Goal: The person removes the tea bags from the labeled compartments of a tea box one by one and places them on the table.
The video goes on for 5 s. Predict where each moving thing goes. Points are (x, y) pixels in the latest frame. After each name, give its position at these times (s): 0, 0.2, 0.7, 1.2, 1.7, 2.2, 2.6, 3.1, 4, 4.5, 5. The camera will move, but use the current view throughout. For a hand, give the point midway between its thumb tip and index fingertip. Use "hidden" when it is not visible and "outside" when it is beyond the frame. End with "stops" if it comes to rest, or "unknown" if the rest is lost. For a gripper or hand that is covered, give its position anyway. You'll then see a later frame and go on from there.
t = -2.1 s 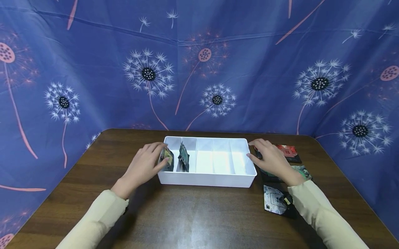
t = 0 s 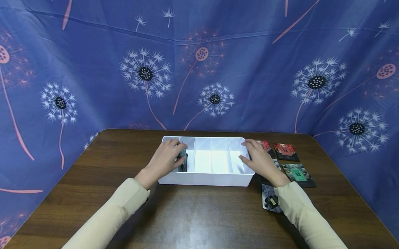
green tea bag packet: (184, 159) (184, 159) (184, 159) (184, 158) (185, 157) (185, 152) (183, 146) (166, 135) (142, 142) (144, 153) (148, 155)
left hand: (189, 153) (190, 153) (188, 154) (188, 156) (188, 156) (187, 152) (184, 145) (165, 134) (139, 139) (142, 149) (144, 151)

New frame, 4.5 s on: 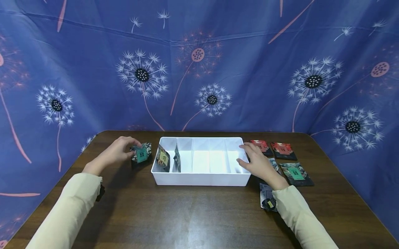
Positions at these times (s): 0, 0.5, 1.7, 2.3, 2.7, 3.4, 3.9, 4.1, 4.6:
green tea bag packet: (142, 154) (146, 156) (148, 154) (149, 156) (144, 156) stops
left hand: (139, 150) (142, 152) (147, 154) (149, 150) (150, 145) (161, 144) (171, 148) (174, 149) (178, 153)

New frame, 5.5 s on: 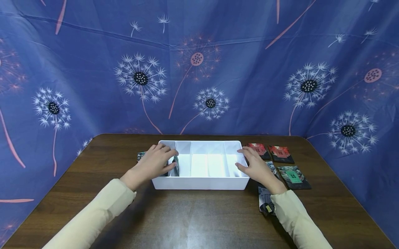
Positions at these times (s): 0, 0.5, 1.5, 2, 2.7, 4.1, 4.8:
green tea bag packet: (176, 165) (176, 163) (177, 159) (178, 155) (168, 141) (133, 151) (123, 160)
left hand: (180, 161) (180, 162) (181, 161) (181, 156) (169, 142) (131, 151) (119, 159)

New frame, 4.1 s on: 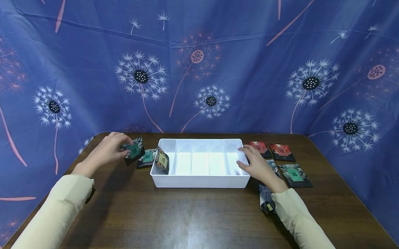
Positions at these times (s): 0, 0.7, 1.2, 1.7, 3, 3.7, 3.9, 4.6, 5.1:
green tea bag packet: (133, 150) (125, 158) stops
left hand: (132, 150) (120, 157) (116, 159) (116, 158) (121, 157) (134, 151) (139, 151) (156, 153) (163, 156)

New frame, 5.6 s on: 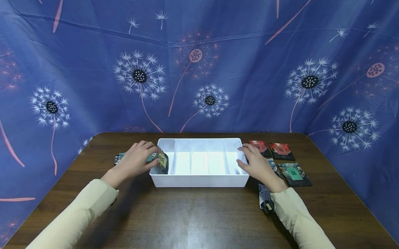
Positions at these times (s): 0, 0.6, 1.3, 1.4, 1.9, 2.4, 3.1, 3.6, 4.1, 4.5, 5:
yellow-labeled tea bag packet: (162, 160) (163, 160) (163, 159) (164, 159) (164, 156) (161, 146) (143, 142) (134, 154) (131, 170) (133, 175) (135, 179)
left hand: (163, 158) (165, 160) (165, 160) (165, 160) (164, 156) (160, 146) (141, 142) (131, 153) (130, 168) (131, 172) (133, 174)

